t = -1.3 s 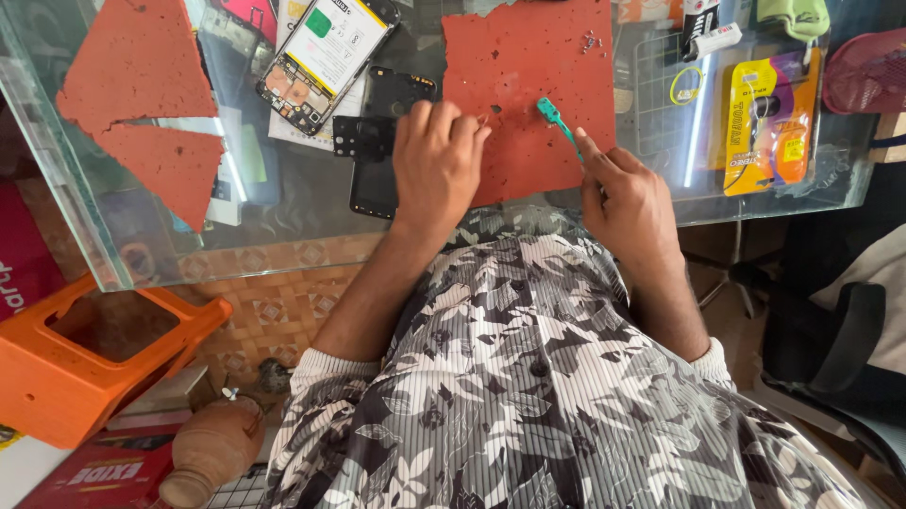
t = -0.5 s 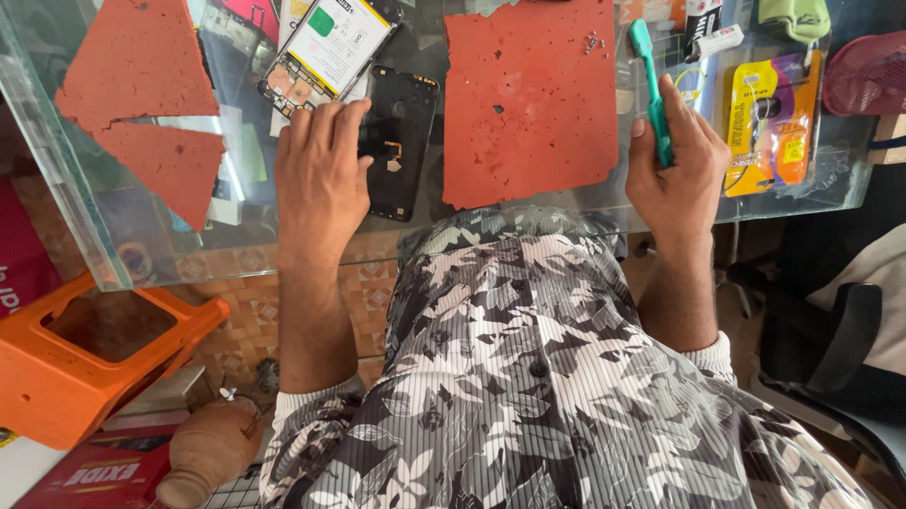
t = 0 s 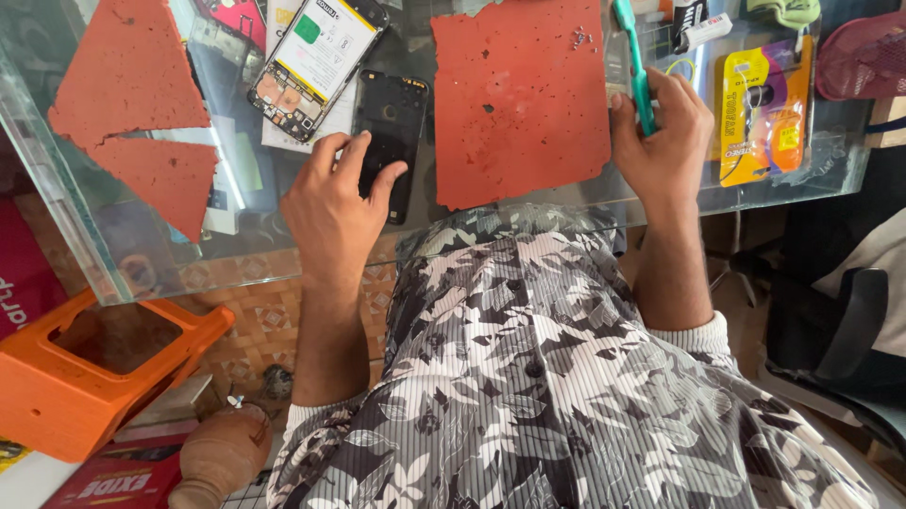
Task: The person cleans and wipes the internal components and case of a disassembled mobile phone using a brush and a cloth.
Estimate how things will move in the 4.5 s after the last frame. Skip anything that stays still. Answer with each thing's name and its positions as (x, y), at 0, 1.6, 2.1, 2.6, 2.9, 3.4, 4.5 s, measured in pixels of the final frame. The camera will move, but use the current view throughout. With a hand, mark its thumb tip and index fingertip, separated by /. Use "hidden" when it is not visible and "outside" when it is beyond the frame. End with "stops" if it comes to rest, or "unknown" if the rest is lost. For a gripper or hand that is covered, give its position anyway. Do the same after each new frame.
teal toothbrush: (636, 64) (643, 90) (555, 116) (552, 132) (589, 104) (588, 102) (621, 80)
small black phone component: hidden hidden (545, 58) (541, 87) (553, 87) (556, 86) (546, 104)
left hand: (400, 164)/(366, 136) outside (542, 87)/(553, 21) (526, 68)/(536, 69) (533, 91)/(549, 55) (539, 112)/(547, 53) (532, 109)/(535, 80)
right hand: (623, 94)/(640, 72) (638, 118)/(654, 81) (573, 168)/(564, 121) (571, 170)/(565, 130) (597, 150)/(602, 108) (597, 149)/(598, 106) (629, 131)/(632, 83)

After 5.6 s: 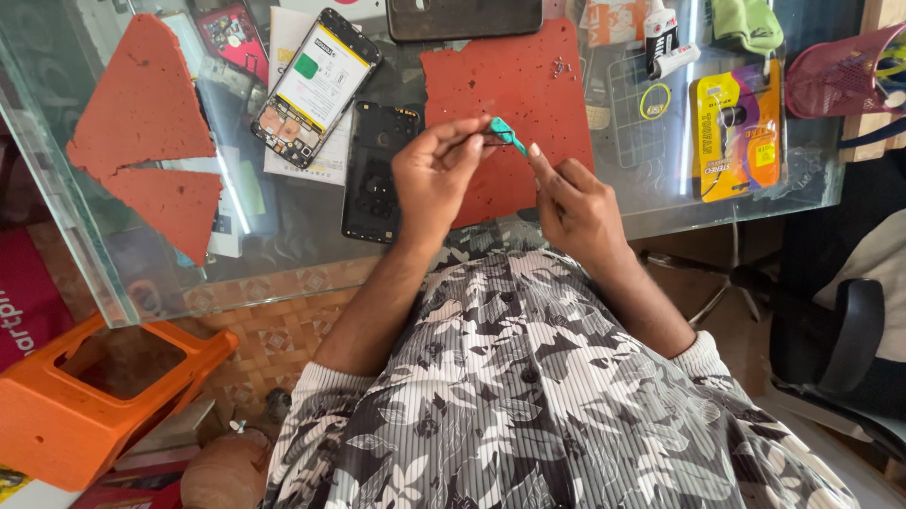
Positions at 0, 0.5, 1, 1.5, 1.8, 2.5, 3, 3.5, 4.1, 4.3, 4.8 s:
teal toothbrush: (518, 144) (504, 29) (498, 32) (471, 138) (454, 171) (469, 149) (473, 191) (488, 177) (495, 141) (504, 134) (516, 121)
black phone case: (464, 17) (464, 17) (455, 29) (434, 136) (448, 134) (479, 141) (432, 127) (413, 127) (458, 135) (450, 135) (480, 168)
small black phone component: (497, 137) (364, 181) hidden hidden hidden hidden hidden hidden hidden hidden hidden
left hand: (475, 137)/(476, 120) (386, 172)/(366, 159) (404, 204)/(366, 164) (344, 133)/(419, 65) (352, 128)/(440, 61) (402, 132)/(500, 95) (359, 131)/(382, 51) (342, 140)/(340, 58) (389, 143)/(402, 63) (381, 140)/(387, 65) (452, 110)/(494, 85)
right hand: (544, 183)/(533, 147) (511, 51)/(507, 14) (507, 45)/(512, 36) (502, 192)/(476, 145) (509, 211)/(474, 168) (513, 204)/(481, 153) (529, 227)/(493, 184) (527, 222)/(499, 184) (528, 201)/(500, 157) (534, 190)/(507, 146) (557, 154)/(519, 116)

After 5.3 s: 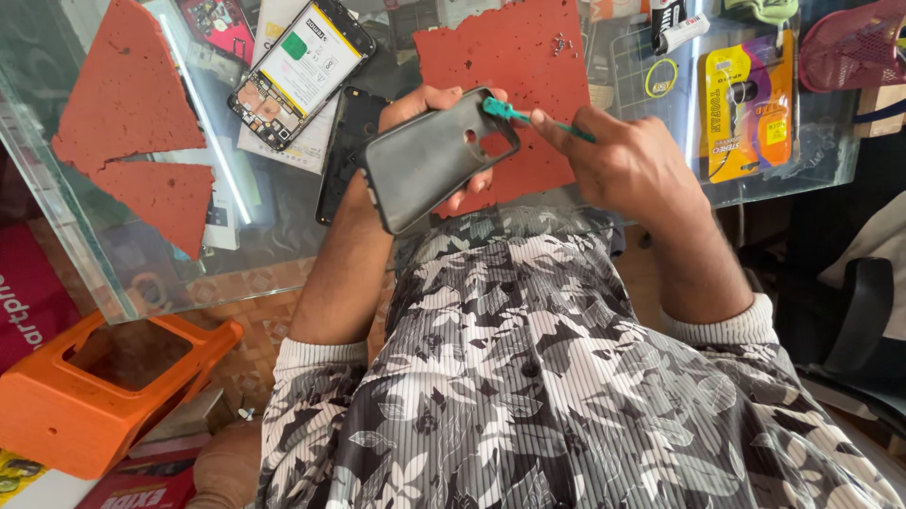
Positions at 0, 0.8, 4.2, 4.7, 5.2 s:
teal toothbrush: (535, 120) (672, 75) (672, 96) stops
black phone case: (439, 158) (446, 103) (426, 43) (469, 49) (521, 74)
clear spray bottle: hidden hidden (659, 37) (543, 152) (591, 125)
left hand: (442, 94)/(505, 100) (480, 117)/(432, 27) (371, 78)/(435, 21) (432, 102)/(460, 30) (476, 132)/(507, 61)
right hand: (580, 149)/(535, 115) (680, 120)/(672, 78) (658, 5)/outside (525, 169)/(535, 73) (557, 107)/outside

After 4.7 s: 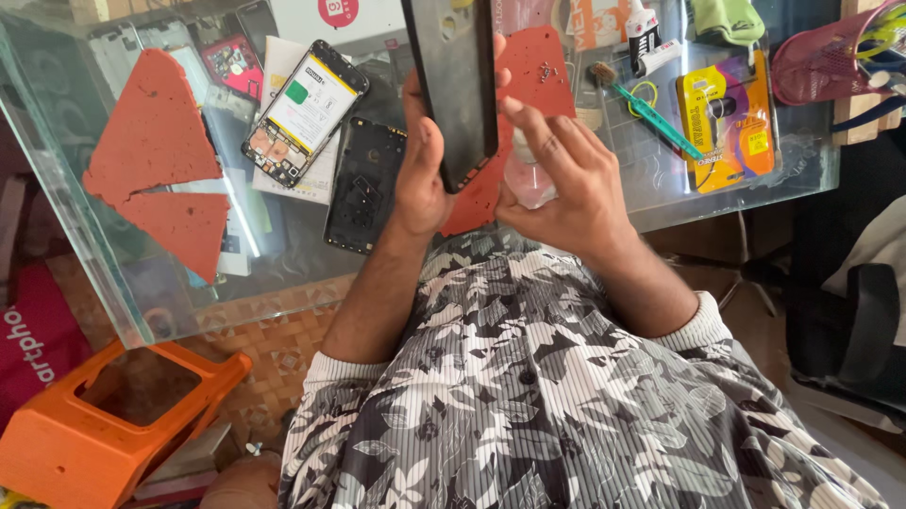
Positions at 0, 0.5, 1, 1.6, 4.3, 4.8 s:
black phone case: (456, 78) (505, 99) (481, 83) (512, 100) (500, 141) (506, 138)
green cloth: (726, 21) (726, 21) (726, 21) (726, 21) (726, 21) (683, 38)
clear spray bottle: (529, 170) (572, 143) (561, 153) (600, 138) hidden (801, 10)
left hand: (423, 127)/(447, 61) (465, 153)/(492, 88) (450, 136)/(471, 69) (472, 156)/(496, 92) (470, 145)/(471, 112) (470, 143)/(465, 111)
right hand: (514, 186)/(517, 98) (540, 128)/(590, 24) (534, 158)/(549, 72) (566, 122)/(605, 30) unknown

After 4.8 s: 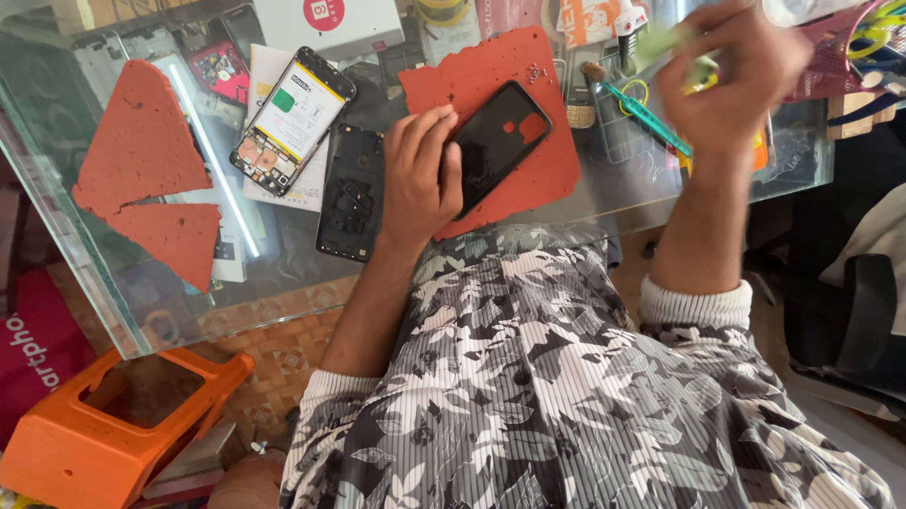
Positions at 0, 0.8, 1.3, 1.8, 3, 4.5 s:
black phone case: (495, 144) (482, 137) (481, 142) (501, 152) (482, 172) (492, 175)
green cloth: (668, 45) (442, 162) (437, 199) (445, 168) (510, 139) (484, 187)
left hand: (459, 150)/(453, 118) (472, 207)/(397, 156) (480, 210)/(405, 152) (481, 205)/(411, 160) (482, 213)/(418, 154) (478, 229)/(430, 155)
right hand: (678, 57)/(692, 57) (453, 191)/(429, 169) (475, 218)/(452, 213) (444, 191)/(428, 177) (517, 139)/(517, 131) (524, 215)/(494, 200)

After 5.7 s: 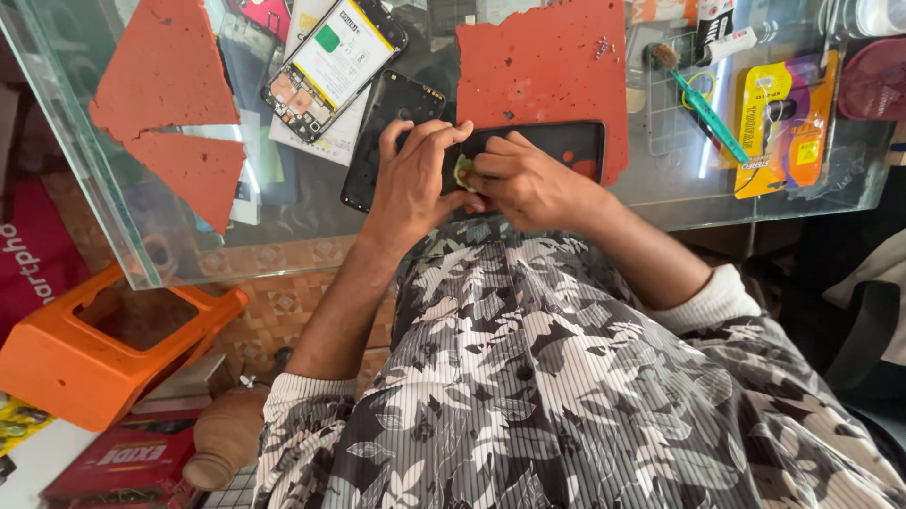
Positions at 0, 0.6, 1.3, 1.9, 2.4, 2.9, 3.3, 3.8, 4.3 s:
black phone case: (535, 150) (524, 156) (531, 127) (530, 130) (532, 127) (560, 107) (543, 112) (525, 124) (504, 138)
green cloth: (466, 171) (527, 202) (550, 92) (566, 75) (566, 74) (509, 118) (643, 63) (594, 134) (553, 133)
left hand: (481, 203)/(464, 127) (485, 211)/(460, 125) (518, 198)/(478, 117) (514, 194)/(479, 118) (510, 187)/(476, 120) (520, 192)/(478, 121) (528, 188)/(471, 121) (485, 120)/(475, 115) (550, 191)/(506, 88)
right hand: (486, 201)/(472, 188) (535, 204)/(545, 196) (564, 110)/(560, 103) (571, 92)/(573, 95) (581, 88)/(577, 91) (517, 142)/(504, 126) (647, 81)/(658, 86) (585, 124)/(600, 123) (541, 129)/(544, 115)

